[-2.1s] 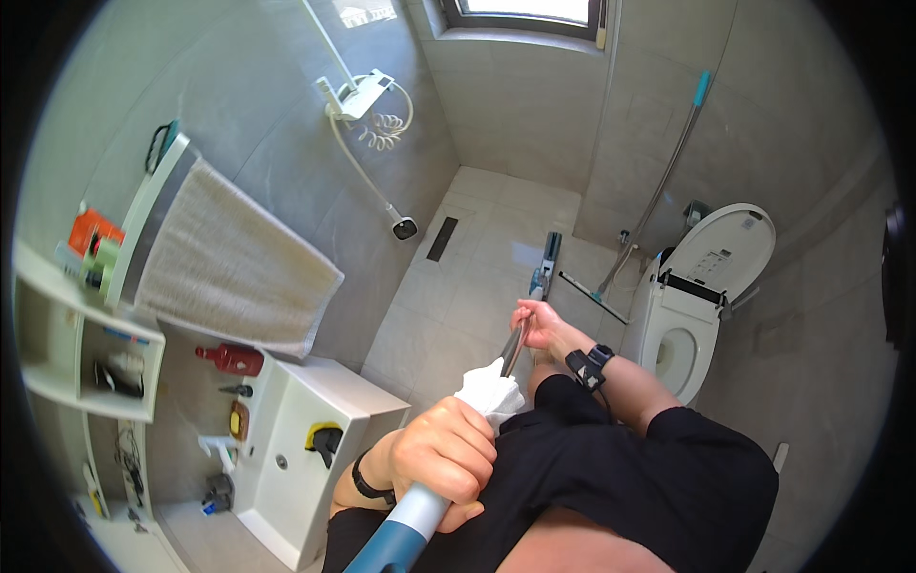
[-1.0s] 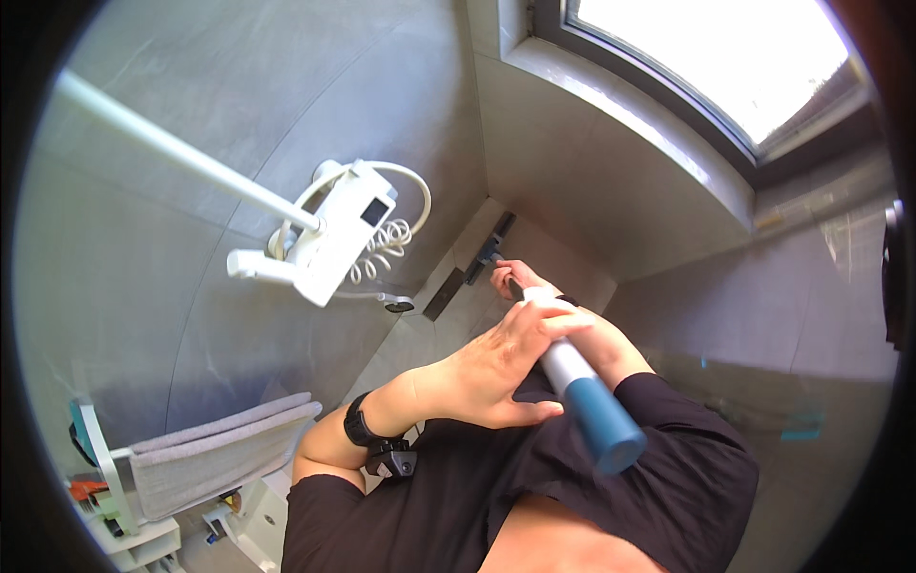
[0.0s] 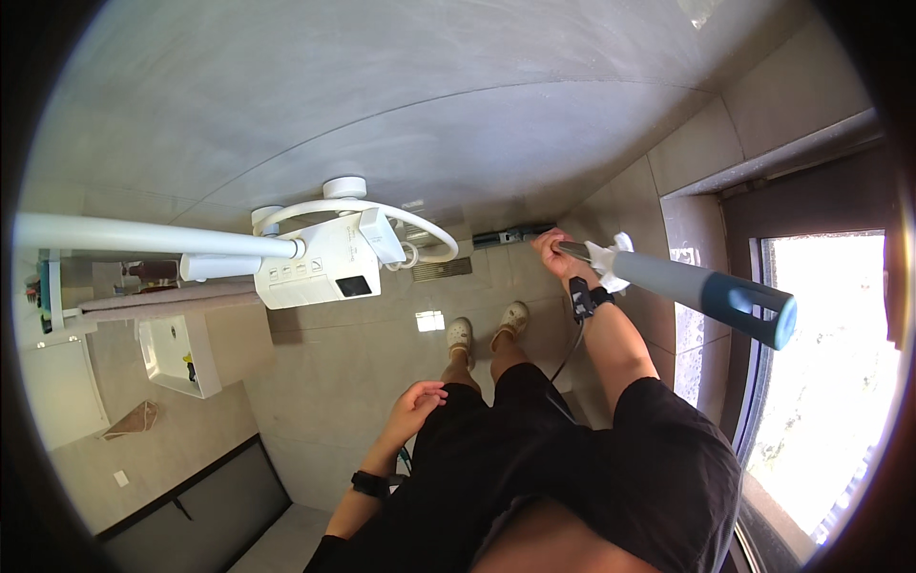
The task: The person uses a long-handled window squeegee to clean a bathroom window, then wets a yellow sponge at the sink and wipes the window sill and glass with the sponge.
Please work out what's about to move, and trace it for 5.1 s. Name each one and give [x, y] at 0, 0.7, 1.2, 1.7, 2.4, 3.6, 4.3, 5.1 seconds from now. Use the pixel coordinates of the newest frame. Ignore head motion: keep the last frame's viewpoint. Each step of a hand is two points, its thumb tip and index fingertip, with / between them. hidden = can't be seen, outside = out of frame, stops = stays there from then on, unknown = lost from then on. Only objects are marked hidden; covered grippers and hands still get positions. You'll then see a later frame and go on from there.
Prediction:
blue and grey sponge mop: [570, 249] [590, 340] outside outside outside outside [505, 420] [471, 415]
left hand: [436, 397]/[442, 385] [561, 258]/[583, 272] [563, 451]/[604, 438] outside outside unknown
right hand: [556, 230]/[554, 231] [634, 412]/[576, 396] outside outside outside [512, 511]/[572, 515] [471, 458]/[480, 462] [437, 489]/[442, 489]

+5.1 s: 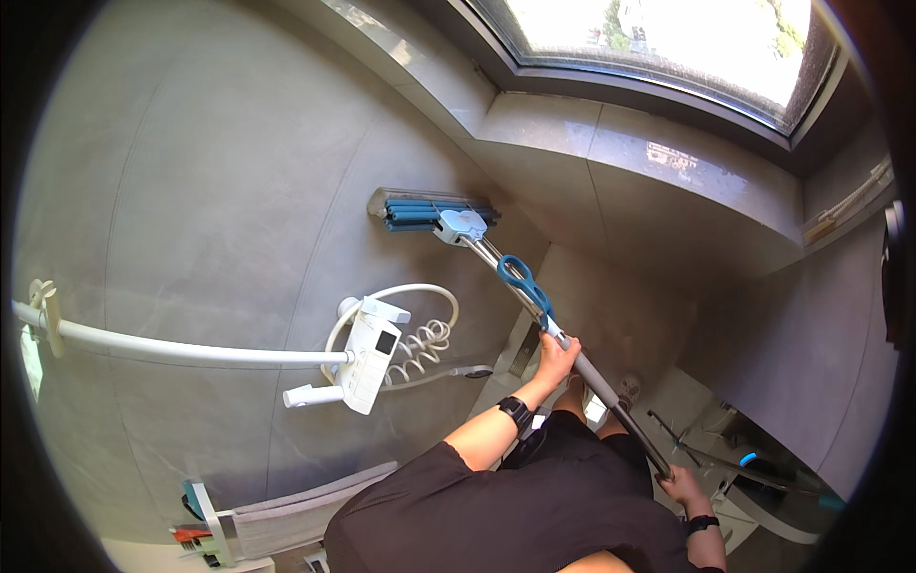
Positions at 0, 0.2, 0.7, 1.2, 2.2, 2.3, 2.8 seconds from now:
blue and grey sponge mop: [604, 391] [607, 394] [646, 437] [693, 449] [726, 389] [728, 407] [708, 523]
left hand: [576, 340]/[558, 332] [580, 344]/[561, 340] [620, 393]/[616, 385] [636, 394]/[646, 384] [623, 256]/[651, 260] [624, 260]/[651, 266] [681, 344]/[704, 366]
right hand: [657, 480]/[664, 475] [659, 488]/[665, 485] [689, 527]/[694, 526] [744, 532]/[750, 537] unknown

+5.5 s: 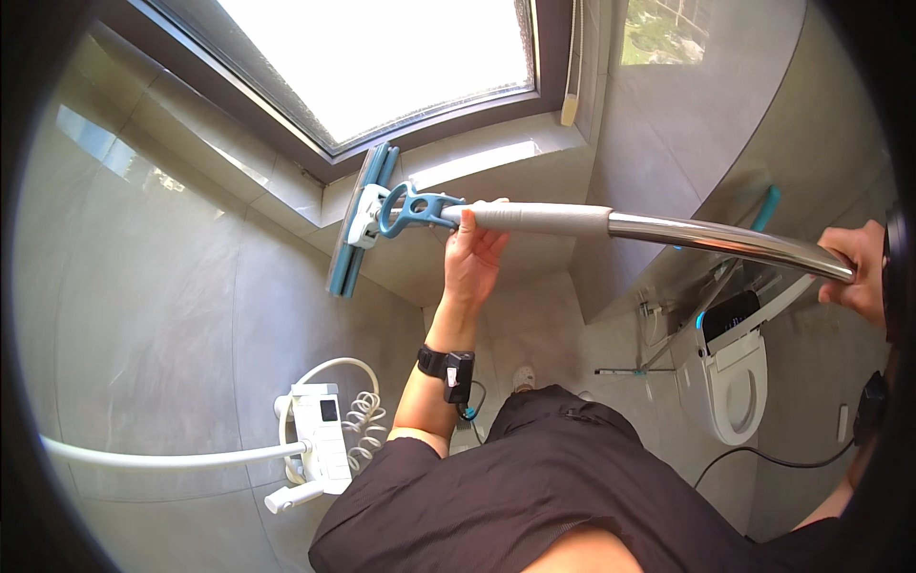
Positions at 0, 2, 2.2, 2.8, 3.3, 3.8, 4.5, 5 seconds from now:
blue and grey sponge mop: [587, 221] [712, 401] [651, 355] [551, 215] [668, 251] [725, 294] [706, 416] [689, 360]
left hand: [460, 211]/[485, 203] [624, 345]/[648, 299] [541, 306]/[566, 294] [448, 194]/[474, 204] [572, 195]/[584, 212] [668, 215]/[669, 235] [673, 348]/[671, 354] [650, 288]/[649, 297]

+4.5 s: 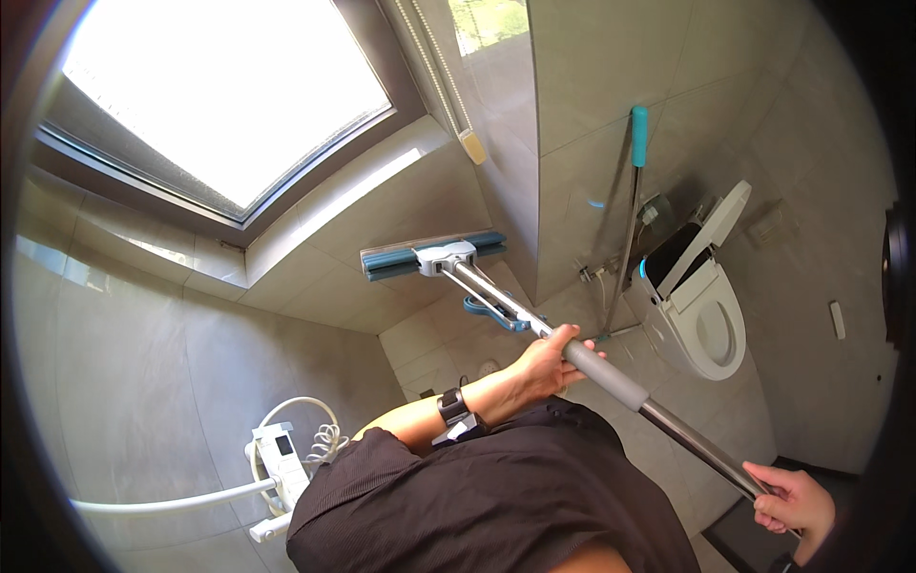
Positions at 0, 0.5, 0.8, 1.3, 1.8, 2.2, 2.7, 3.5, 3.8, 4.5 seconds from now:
blue and grey sponge mop: [627, 391] [592, 342] [603, 367] [602, 382] [497, 322] [492, 318] [554, 369] [571, 413] [529, 403] [618, 434]
left hand: [576, 324]/[579, 331] [525, 272]/[529, 280] [518, 265]/[526, 278] [502, 332]/[505, 338] [394, 311]/[400, 321] [404, 290]/[410, 298] [496, 298]/[501, 309] [554, 359]/[552, 362] [505, 369]/[508, 374] [477, 325]/[481, 324]
right hand: [764, 509]/[756, 468] [720, 483]/[711, 434] [727, 531]/[730, 479] [762, 490]/[747, 451] [614, 313]/[550, 321] [583, 301]/[539, 291] [658, 414]/[666, 401] [644, 477]/[661, 473] [618, 441]/[630, 428] [645, 491]/[663, 487]

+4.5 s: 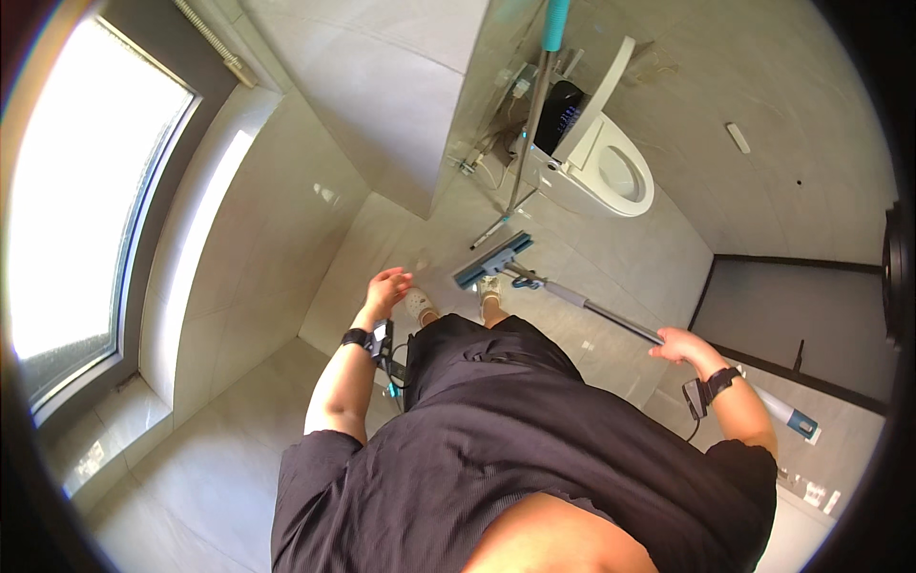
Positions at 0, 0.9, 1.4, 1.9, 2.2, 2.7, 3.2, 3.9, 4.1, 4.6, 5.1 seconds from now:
blue and grey sponge mop: [577, 299] [578, 190] [570, 152] [696, 389] stops
yellow and dark grey cleaning cloth: hidden hidden hidden [653, 475] [653, 475] [653, 474] [651, 481] [702, 503] [685, 501] [666, 506] [664, 508]
left hand: [400, 276]/[402, 270] [408, 369]/[407, 363] [424, 357]/[423, 352] [384, 325]/[392, 333] [488, 287]/[485, 294] [641, 364]/[633, 366] [683, 306]/[679, 306] [698, 492]/[697, 499] [681, 509]/[676, 503] [658, 516]/[654, 516] [665, 511]/[658, 514]
right hand: [649, 353]/[658, 341] [568, 179]/[563, 173] [538, 199]/[528, 199] [583, 361]/[583, 354] [599, 430]/[598, 424] [644, 478]/[647, 482] [651, 487]/[640, 487] [703, 507]/[700, 508] [673, 545]/[677, 549] [651, 527]/[646, 530] [661, 509]/[651, 511]

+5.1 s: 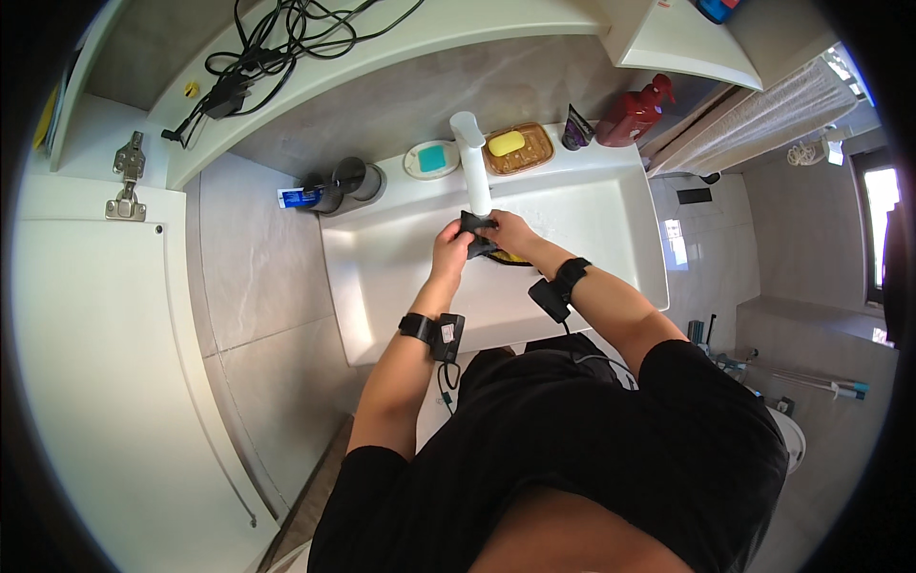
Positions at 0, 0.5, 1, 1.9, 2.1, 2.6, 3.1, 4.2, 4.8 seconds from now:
yellow and dark grey cleaning cloth: [484, 239] [474, 237] [476, 244] [480, 247] [478, 245] [503, 241] [512, 251] [509, 262] [512, 268]
left hand: [470, 234]/[473, 222] [462, 229]/[474, 225] [474, 224]/[486, 224] [449, 213]/[428, 181] [459, 181]/[466, 138] [477, 213]/[493, 229] [491, 247]/[498, 243] [510, 261]/[514, 261] [527, 305]/[531, 299]
right hand: [479, 234]/[484, 219] [468, 232]/[487, 206] [467, 242]/[479, 234] [485, 221]/[492, 217] [487, 218]/[493, 216] [505, 226]/[497, 220] [514, 231]/[516, 219] [496, 236]/[488, 246] [501, 270]/[508, 277]

